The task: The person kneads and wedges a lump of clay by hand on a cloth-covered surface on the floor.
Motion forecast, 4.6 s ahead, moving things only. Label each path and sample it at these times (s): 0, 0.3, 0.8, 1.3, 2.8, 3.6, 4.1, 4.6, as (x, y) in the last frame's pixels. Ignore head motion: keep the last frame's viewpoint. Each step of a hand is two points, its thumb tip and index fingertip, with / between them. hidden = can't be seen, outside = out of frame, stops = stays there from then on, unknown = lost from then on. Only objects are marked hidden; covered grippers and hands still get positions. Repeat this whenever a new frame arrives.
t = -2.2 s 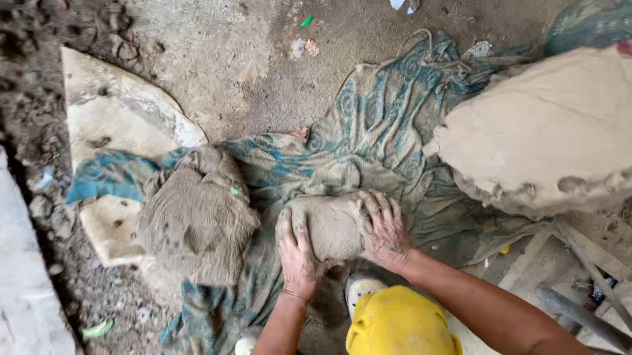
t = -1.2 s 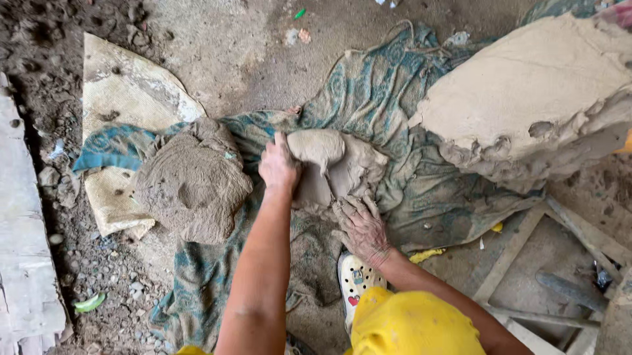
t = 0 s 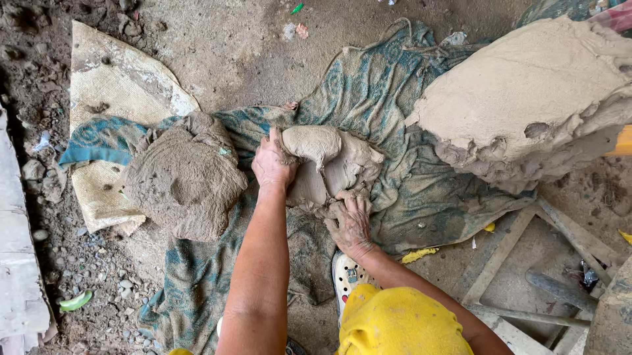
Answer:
right hand: (328, 221)/(334, 208) (335, 237)/(340, 228) (348, 174)/(352, 164) (324, 205)/(303, 180) (334, 210)/(333, 202) (331, 205)/(338, 203) (386, 232)/(382, 231) (309, 135)/(313, 106)

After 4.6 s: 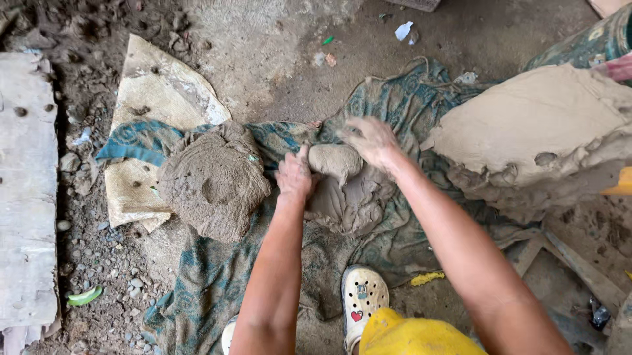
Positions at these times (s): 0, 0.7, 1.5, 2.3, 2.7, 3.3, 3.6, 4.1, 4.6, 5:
smooth grey clay lump: (345, 185) (351, 220) (348, 189) (347, 174) (341, 169) (350, 167) (354, 170) (353, 172) (352, 171) (353, 178)
left hand: (312, 174)/(306, 142) (337, 231)/(323, 205) (323, 179)/(313, 152) (335, 157)/(311, 144) (326, 153)/(311, 143) (326, 154)/(311, 146) (324, 157)/(311, 141) (327, 151)/(313, 142) (327, 148)/(310, 135) (339, 190)/(312, 156)
right hand: (336, 147)/(341, 122) (356, 235)/(379, 192) (369, 176)/(376, 145) (342, 150)/(348, 125) (359, 170)/(351, 158) (338, 157)/(351, 137) (332, 153)/(340, 149) (450, 120)/(455, 106) (330, 71)/(328, 67) (356, 180)/(365, 161)

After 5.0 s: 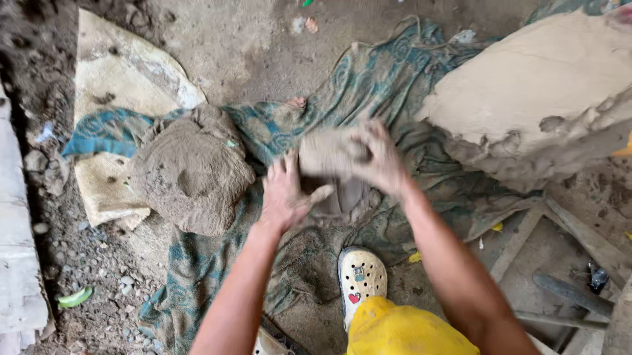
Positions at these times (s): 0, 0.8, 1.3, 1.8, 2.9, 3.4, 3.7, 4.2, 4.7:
smooth grey clay lump: (338, 168) (331, 179) (325, 170) (332, 188) (324, 162) (324, 162) (322, 167) (316, 162) (316, 162)
left hand: (323, 182)/(291, 146) (310, 187)/(300, 158) (302, 159)/(291, 135) (312, 217)/(304, 187) (295, 184)/(288, 147) (279, 177)/(268, 152) (273, 177)/(269, 153) (290, 176)/(276, 147) (291, 178)/(271, 147)
right hand: (341, 170)/(350, 148) (337, 201)/(343, 155) (338, 160)/(342, 122) (341, 200)/(352, 161) (346, 164)/(364, 107) (352, 170)/(373, 119) (366, 144)/(372, 128) (348, 152)/(351, 114) (316, 141)/(293, 117)

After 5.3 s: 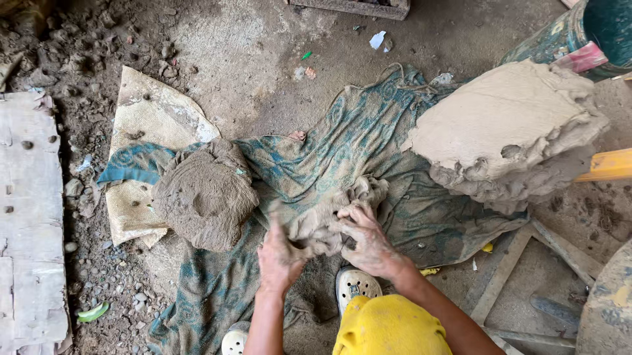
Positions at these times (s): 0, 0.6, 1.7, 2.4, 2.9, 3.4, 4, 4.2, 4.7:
smooth grey clay lump: (328, 217) (328, 231) outside (514, 118) (519, 109) stops
left hand: (313, 242)/(284, 206) (315, 265)/(304, 233) (525, 200)/(527, 104) (493, 218)/(510, 163) (229, 180)/(198, 148) (235, 201)/(197, 171) (239, 202)/(206, 167) (234, 203)/(208, 172) (243, 199)/(211, 176)
right hand: (341, 239)/(334, 220) (373, 225)/(341, 199) (629, 89)/outside (587, 173)/(574, 137) (598, 90)/outside (542, 125)/(552, 98) (510, 158)/(514, 145) (504, 169)/(508, 152) (380, 207)/(381, 202)

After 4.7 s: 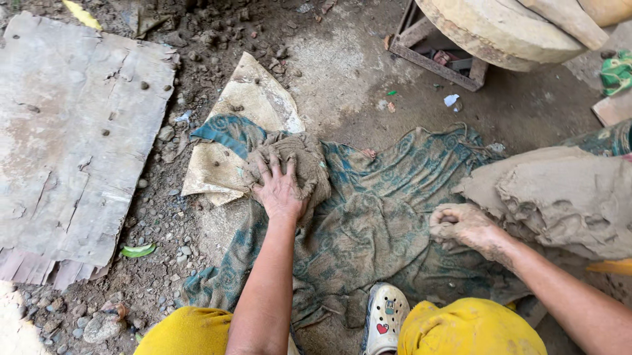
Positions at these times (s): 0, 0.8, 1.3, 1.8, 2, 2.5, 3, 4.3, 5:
left hand: (312, 188)/(290, 157) (312, 183)/(291, 154) (308, 179)/(293, 154) (301, 188)/(265, 153) (291, 186)/(262, 152) (281, 159)/(253, 138) (294, 193)/(257, 157) (303, 157)/(263, 149) (296, 166)/(264, 148)
right hand: (435, 234)/(436, 230) (391, 252)/(382, 245) (323, 124)/(310, 93) (340, 162)/(328, 151) (347, 146)/(345, 146) (286, 181)/(285, 153) (316, 181)/(294, 130) (293, 133)/(288, 131) (360, 194)/(351, 173)

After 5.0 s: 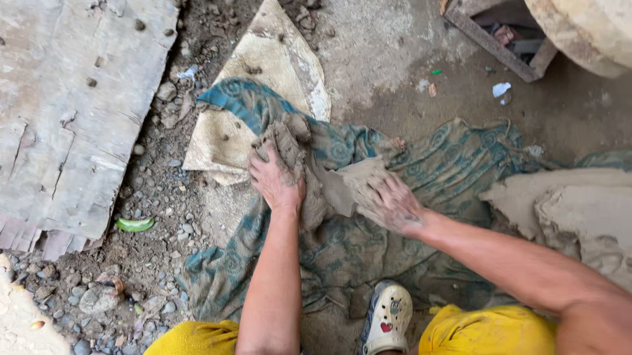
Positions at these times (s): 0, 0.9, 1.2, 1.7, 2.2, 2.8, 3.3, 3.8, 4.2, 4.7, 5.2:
dark textured clay mound: (293, 173) (288, 155) (287, 158) (286, 162) (274, 157) stops
small rough clay chunk: (361, 185) (371, 188) (373, 195) (389, 239) (378, 212) (372, 211) (445, 216) (397, 237) (390, 219) (385, 196) (384, 231)
left hand: (301, 165)/(267, 140) (301, 166)/(267, 134) (304, 159)/(266, 133) (290, 157)/(236, 119) (378, 257)/(346, 213) (363, 221)/(347, 202) (405, 240)/(409, 195) (395, 223)/(373, 173) (360, 222)/(368, 203) (371, 181)/(370, 156) (378, 249)/(370, 195)
right hand: (366, 208)/(362, 185) (318, 204)/(320, 160) (320, 184)/(317, 164) (398, 292)/(393, 277) (375, 228)/(395, 178) (392, 206)/(396, 182) (450, 219)/(475, 205) (392, 239)/(400, 213) (398, 244)/(406, 201) (411, 195)/(409, 177) (386, 250)/(404, 205)

